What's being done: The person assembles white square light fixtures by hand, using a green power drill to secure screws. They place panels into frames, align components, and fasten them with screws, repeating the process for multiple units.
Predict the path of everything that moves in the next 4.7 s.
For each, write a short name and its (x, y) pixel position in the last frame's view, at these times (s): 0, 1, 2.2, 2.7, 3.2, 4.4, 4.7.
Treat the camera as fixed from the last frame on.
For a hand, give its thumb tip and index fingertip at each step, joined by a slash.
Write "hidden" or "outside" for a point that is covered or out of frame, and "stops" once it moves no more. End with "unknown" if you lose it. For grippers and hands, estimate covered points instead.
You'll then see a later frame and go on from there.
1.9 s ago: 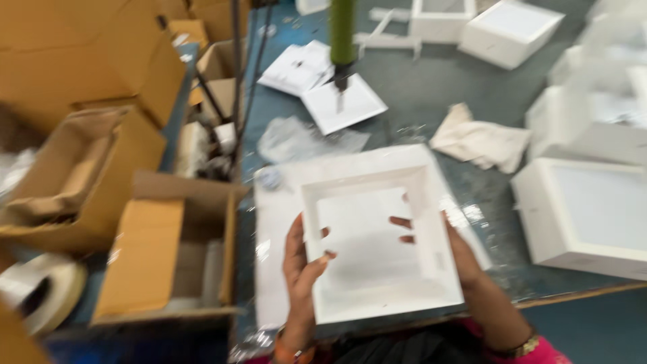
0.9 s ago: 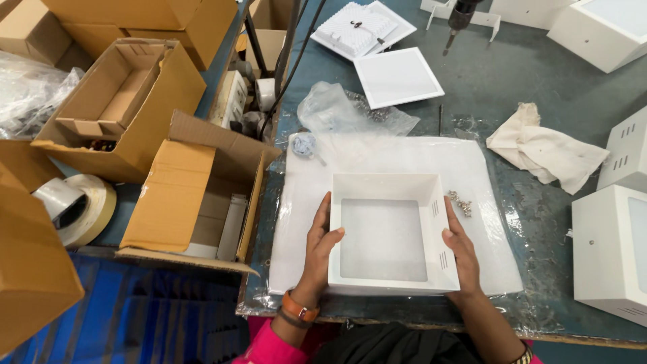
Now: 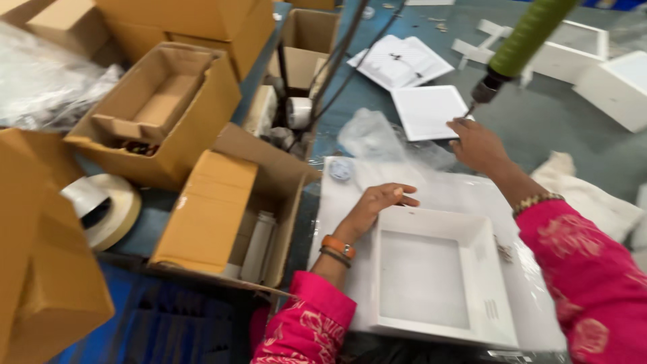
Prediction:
white square fixture housing: (440, 275) (442, 274) (426, 243) (426, 243) (426, 243) (445, 301) (443, 299)
white LED panel with cable: (433, 111) (541, 80) (559, 357) (517, 322) (547, 338) (456, 296) (452, 295)
left hand: (401, 194)/(413, 194) (398, 193)/(411, 196) (479, 286)/(461, 249) (438, 263)/(431, 242) (469, 267)/(454, 236) (404, 300)/(382, 259) (403, 300)/(383, 259)
right hand: (452, 144)/(447, 124) (623, 58)/(603, 85) (522, 292)/(523, 224) (493, 300)/(488, 273) (520, 303)/(517, 296) (445, 231)/(440, 225) (441, 233)/(442, 235)

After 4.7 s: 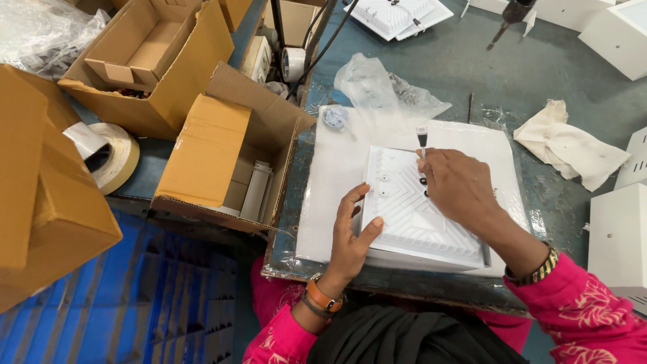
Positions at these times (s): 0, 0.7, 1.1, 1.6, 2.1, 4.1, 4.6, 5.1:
white square fixture housing: (420, 222) (422, 206) (428, 202) (428, 202) (422, 208) (373, 224) (417, 201) (418, 207)
white LED panel with cable: (423, 204) (420, 204) (417, 208) (408, 207) (404, 224) (378, 226) (414, 199) (409, 211)
white metal mounting bracket: (495, 6) (495, 6) (495, 6) (495, 6) (495, 6) hidden (551, 31) (549, 86)
left hand: (381, 220)/(366, 186) (385, 222)/(364, 185) (402, 216)/(384, 176) (372, 173)/(354, 141) (415, 200)/(416, 169) (310, 200)/(308, 199) (365, 196)/(350, 169) (432, 181)/(414, 129)
right hand: (423, 162)/(425, 166) (413, 168)/(415, 172) (414, 178)/(412, 178) (407, 178)/(409, 179) (403, 193)/(401, 186) unknown

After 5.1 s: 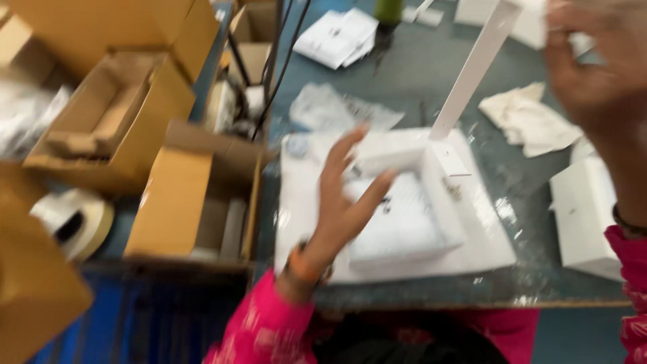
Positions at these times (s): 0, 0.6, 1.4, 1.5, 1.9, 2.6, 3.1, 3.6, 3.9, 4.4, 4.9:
white square fixture housing: (399, 210) (399, 210) (399, 210) (399, 210) (399, 210) (399, 210) (399, 210) (392, 202) (392, 201) stops
white LED panel with cable: (389, 217) (389, 217) (389, 217) (389, 217) (389, 217) (389, 217) (389, 217) (381, 208) stops
white metal mounting bracket: (475, 71) (442, 199) (409, 175) (408, 176) (404, 180) (396, 192) (397, 196) (392, 198) (392, 199) (396, 192) (398, 193)
left hand: (385, 179)/(359, 134) (417, 146)/(449, 128) (372, 127)/(383, 120) (369, 117)/(384, 123) (384, 126)/(384, 137) (390, 144)/(377, 151) (387, 148)/(381, 150) stops
right hand: (551, 50)/(552, 42) (469, 251)/(482, 194) (422, 238)/(419, 214) (423, 237)/(422, 213) (426, 244)/(427, 227) (428, 251)/(428, 238) (420, 248)/(416, 240) (414, 247)/(411, 242) (412, 246)/(409, 238) (408, 238)/(404, 231) (411, 238)/(407, 232)

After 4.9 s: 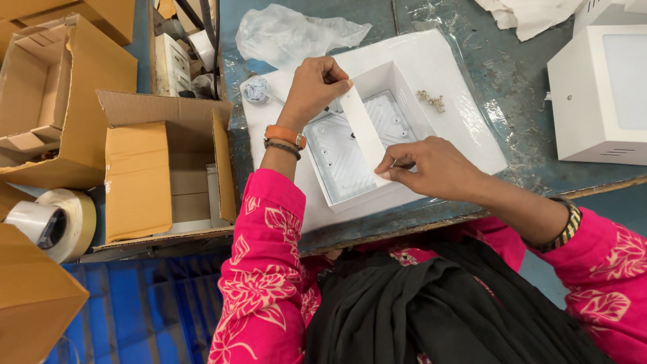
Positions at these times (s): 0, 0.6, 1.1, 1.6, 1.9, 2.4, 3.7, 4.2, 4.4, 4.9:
white square fixture housing: (366, 136) (366, 141) (359, 131) (369, 102) (369, 90) (369, 80) (347, 60) (349, 56) stops
white LED panel with cable: (354, 147) (354, 149) (348, 134) hidden hidden hidden hidden hidden hidden hidden
white metal mounting bracket: (364, 131) (365, 136) (360, 120) (325, 75) (341, 60) hidden hidden hidden hidden hidden
small metal screw: hidden hidden hidden hidden hidden (448, 70) (345, 47) stops
left hand: (349, 83)/(343, 83) (348, 85)/(343, 75) (381, 200)/(377, 161) (361, 141)/(361, 81) (359, 129)/(356, 68) (352, 115)/(348, 49) (346, 93)/(335, 26) stops
right hand: (386, 177)/(382, 171) (397, 189)/(381, 178) (393, 165)/(381, 127) (408, 50)/(396, 12) (447, 81)/(450, 80) (449, 69)/(449, 66) outside outside outside outside

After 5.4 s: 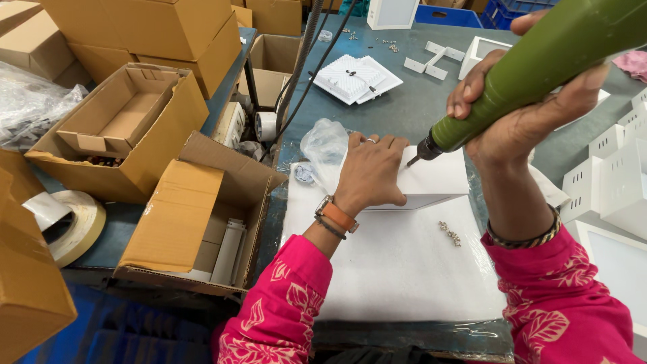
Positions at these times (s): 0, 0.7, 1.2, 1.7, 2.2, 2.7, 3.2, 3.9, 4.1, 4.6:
white square fixture housing: (409, 177) (408, 175) (408, 175) (409, 173) (406, 199) (388, 216) (431, 222) (405, 233) (407, 229) (410, 237)
green power drill: (536, 66) (543, 63) (537, 63) outside outside outside stops
small metal screw: (406, 166) (407, 165) (405, 166) (404, 182) (404, 200) (376, 231) hidden hidden hidden hidden
left hand: (397, 197)/(403, 150) (397, 197)/(402, 149) (397, 197)/(403, 151) (402, 195)/(406, 142) (395, 228)/(406, 173) (384, 258)/(386, 202) (389, 275)/(349, 199) (413, 274)/(413, 200) (423, 278)/(403, 197) (407, 272)/(404, 213)
right hand: (598, 83)/(507, 41) (597, 80)/(505, 43) (600, 99)/(478, 69) (584, 73)/(470, 51) (514, 23)/(481, 20) (457, 186)/(465, 156) (437, 255)/(440, 233) (419, 265)/(420, 219) (414, 276)/(429, 220) (441, 280)/(479, 219)

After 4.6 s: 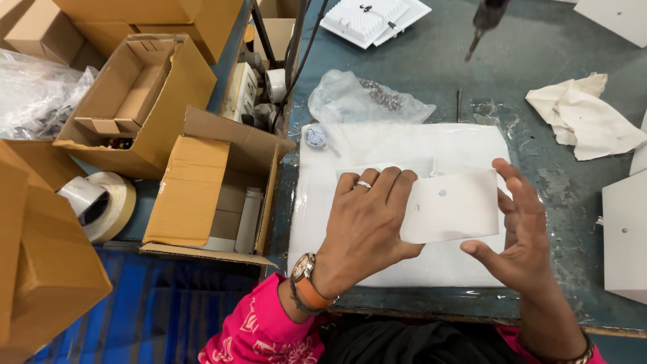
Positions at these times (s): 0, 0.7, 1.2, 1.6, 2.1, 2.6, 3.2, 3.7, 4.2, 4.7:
white square fixture housing: (420, 202) (422, 203) (427, 191) (422, 178) (421, 175) (413, 173) (404, 174) stops
green power drill: (489, 14) (489, 14) (489, 14) (489, 14) (489, 14) (489, 14) (489, 14) (489, 14) (489, 14) outside
small metal screw: hidden hidden hidden (494, 192) (509, 166) (408, 168) (405, 161) (405, 165) (401, 162) (402, 160)
left hand: (416, 240)/(410, 177) (413, 240)/(419, 178) (417, 224)/(417, 165) (416, 212)/(411, 152) (416, 217)/(412, 151) (409, 212)/(404, 149) (405, 207)/(395, 158) (403, 204)/(393, 160) (400, 204)/(390, 154) (401, 202)/(391, 152)
right hand: (457, 246)/(503, 177) (450, 246)/(484, 193) (501, 186)/(506, 183) (495, 192)/(500, 190) (516, 156)/(516, 150) (419, 171)/(417, 161) (419, 165)/(413, 160) (435, 165)/(408, 164) outside outside

